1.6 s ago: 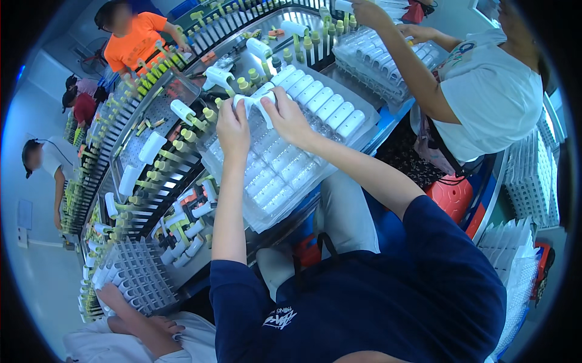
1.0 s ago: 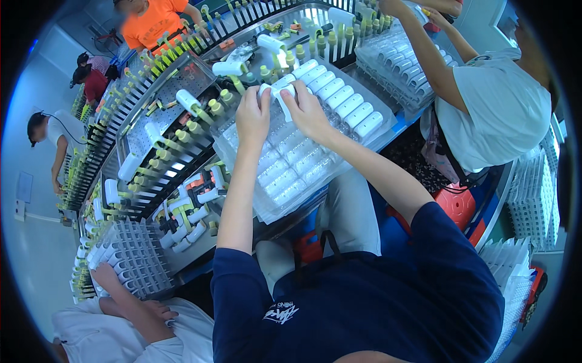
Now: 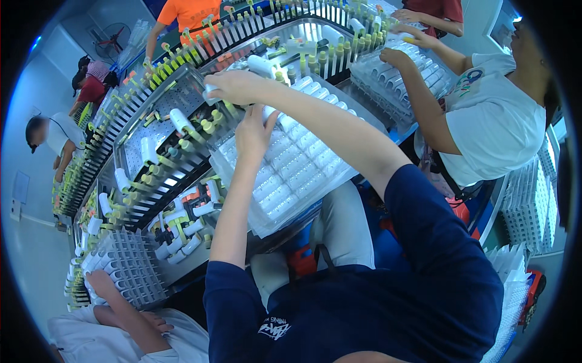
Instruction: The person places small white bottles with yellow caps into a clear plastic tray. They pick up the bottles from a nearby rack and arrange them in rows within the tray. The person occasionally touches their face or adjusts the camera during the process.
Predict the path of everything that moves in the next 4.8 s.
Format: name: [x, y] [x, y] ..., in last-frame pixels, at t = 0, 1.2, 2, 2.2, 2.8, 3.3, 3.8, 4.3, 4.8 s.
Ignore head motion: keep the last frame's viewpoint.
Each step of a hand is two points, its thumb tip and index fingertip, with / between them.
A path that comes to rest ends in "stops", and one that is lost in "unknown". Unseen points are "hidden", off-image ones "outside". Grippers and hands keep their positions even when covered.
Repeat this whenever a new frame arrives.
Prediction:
white plastic shell: [267, 113] [198, 93] hidden hidden hidden hidden hidden hidden hidden
white plastic shell: [280, 99] [280, 99] [277, 100] [281, 98] [223, 79] [184, 113] hidden hidden hidden
white plastic shell: hidden [283, 111] [285, 110] [289, 109] [291, 117] [289, 117] [306, 92] [280, 297] [250, 292]
left hand: [277, 113]/[263, 106] [204, 87]/[189, 94] [272, 105]/[268, 102] [281, 104]/[273, 97] [225, 87]/[216, 89] [196, 114]/[180, 113] [276, 120]/[270, 115] [288, 113]/[282, 105] [278, 112]/[274, 105]
right hand: [208, 99]/[208, 88] [280, 124]/[276, 112] [279, 126]/[283, 114] [283, 125]/[289, 114] [285, 122]/[290, 112] [284, 117]/[290, 109] [299, 93]/[300, 95] [273, 254]/[259, 306] [169, 296]/[201, 360]

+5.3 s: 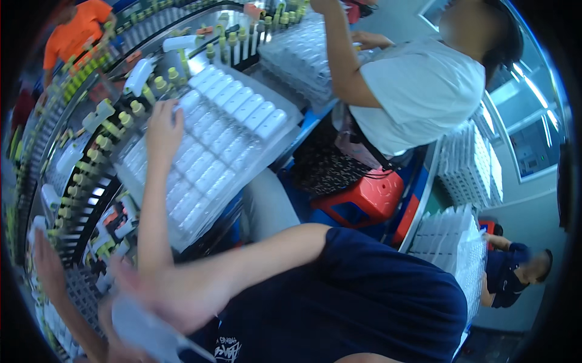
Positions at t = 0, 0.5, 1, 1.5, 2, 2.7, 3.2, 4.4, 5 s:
white plastic shell: [145, 329] [205, 31] [119, 93] hidden hidden hidden hidden hidden hidden
white plastic shell: [186, 102] [194, 99] [194, 98] [193, 98] [189, 90] [174, 88] [179, 90] hidden hidden
left hand: [179, 110]/[176, 102] [187, 107]/[188, 95] [183, 114]/[181, 102] [196, 99]/[185, 96] [189, 87]/[180, 97] [182, 85]/[168, 93] [187, 87]/[173, 91] outside outside
right hand: [124, 336]/[130, 359] [189, 11]/[212, 23] [117, 91]/[125, 76] [193, 114]/[194, 98] [208, 134]/[209, 119] [189, 88]/[197, 73] [191, 88]/[205, 68] [187, 84]/[203, 73] [184, 87]/[199, 73]

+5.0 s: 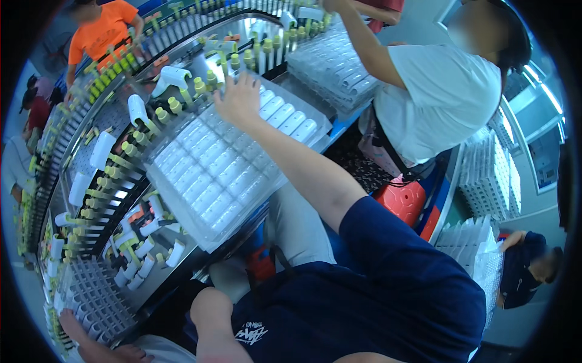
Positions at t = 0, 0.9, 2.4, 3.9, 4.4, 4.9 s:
white plastic shell: [227, 91] [232, 85] [221, 83] [223, 88] [224, 58] [151, 92]
left hand: outside [154, 93]/[144, 97] [192, 137]/[183, 124] unknown
right hand: [217, 94]/[231, 81] [223, 90]/[233, 74] [213, 85]/[225, 77] [213, 88]/[229, 84] [217, 49]/[225, 59] [134, 89]/[149, 85]

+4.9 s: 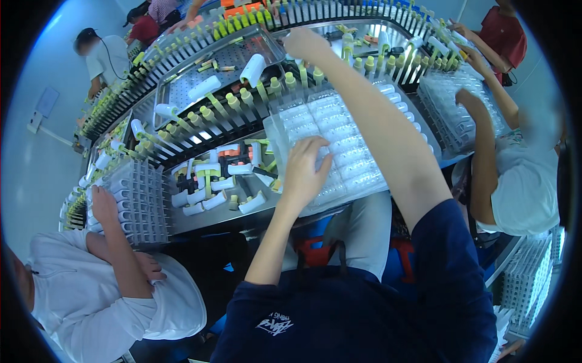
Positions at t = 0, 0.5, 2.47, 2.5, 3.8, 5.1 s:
white plastic shell: [385, 90] [385, 90] [314, 44] [313, 45] hidden hidden
white plastic shell: [392, 98] [392, 98] [380, 84] [382, 85] [330, 49] hidden
white plastic shell: [406, 117] [406, 117] [406, 117] [406, 117] hidden [386, 102]
left hand: [328, 155]/[325, 144] [357, 356]/[372, 332] [380, 89]/[377, 79] [381, 89]/[378, 79] [325, 55]/[334, 41] [382, 97]/[373, 90]
right hand: [278, 42]/[292, 46] [241, 88]/[236, 59] [312, 54]/[323, 45] [306, 55]/[316, 44] [382, 113]/[394, 98] [383, 115]/[397, 97]

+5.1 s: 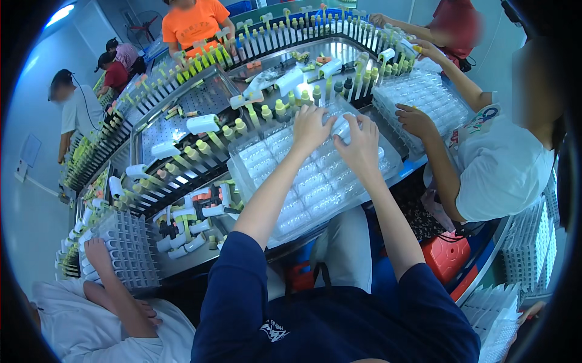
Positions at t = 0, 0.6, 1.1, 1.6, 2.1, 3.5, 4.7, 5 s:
white plastic shell: [346, 132] [346, 130] [307, 86] [221, 115] hidden hidden hidden hidden
white plastic shell: [357, 137] [357, 137] [357, 137] [357, 137] [357, 137] [357, 137] [343, 146] [350, 138]
white plastic shell: [370, 155] [370, 155] [370, 155] [370, 155] [370, 155] [375, 155] [263, 80] [252, 93]
left hand: [336, 119]/[327, 114] [342, 125]/[336, 112] [343, 124]/[339, 109] [342, 126]/[335, 113] [341, 128]/[337, 115] [334, 128]/[333, 119] [350, 143]/[351, 129] [354, 147]/[357, 133]
right hand: [338, 137]/[348, 116] [339, 140]/[351, 117] [301, 102]/[307, 75] [213, 133]/[219, 108] [265, 165]/[263, 140] [367, 155]/[373, 139] [261, 88]/[278, 84] [246, 105]/[250, 82]

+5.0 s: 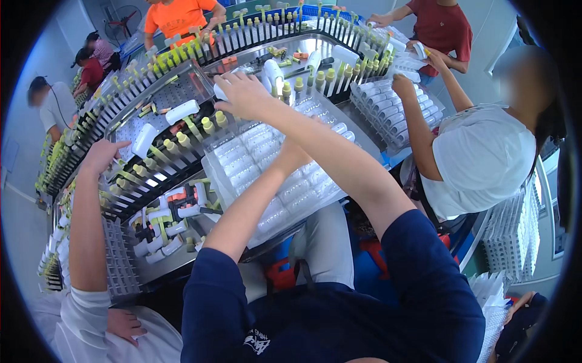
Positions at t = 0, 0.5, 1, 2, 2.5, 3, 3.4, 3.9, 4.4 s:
white plastic shell: [324, 133] [338, 120] [295, 66] [219, 98] hidden hidden hidden hidden hidden
white plastic shell: [346, 137] [348, 140] [336, 147] [340, 143] [354, 132] [348, 53] [287, 58] hidden hidden
left hand: [328, 141]/[330, 127] [334, 125]/[325, 121] [293, 73]/[292, 57] [227, 109]/[217, 88] [263, 128]/[258, 113] [276, 131]/[266, 125] [276, 131]/[267, 126] [272, 129]/[265, 123] [199, 187]/[199, 184]
right hand: [216, 102]/[220, 78] [340, 143]/[345, 132] [329, 148]/[334, 135] [334, 142]/[338, 131] [353, 128]/[349, 128] [329, 66]/[342, 62] [272, 70]/[283, 56] [282, 115]/[284, 84] [362, 131]/[362, 130]

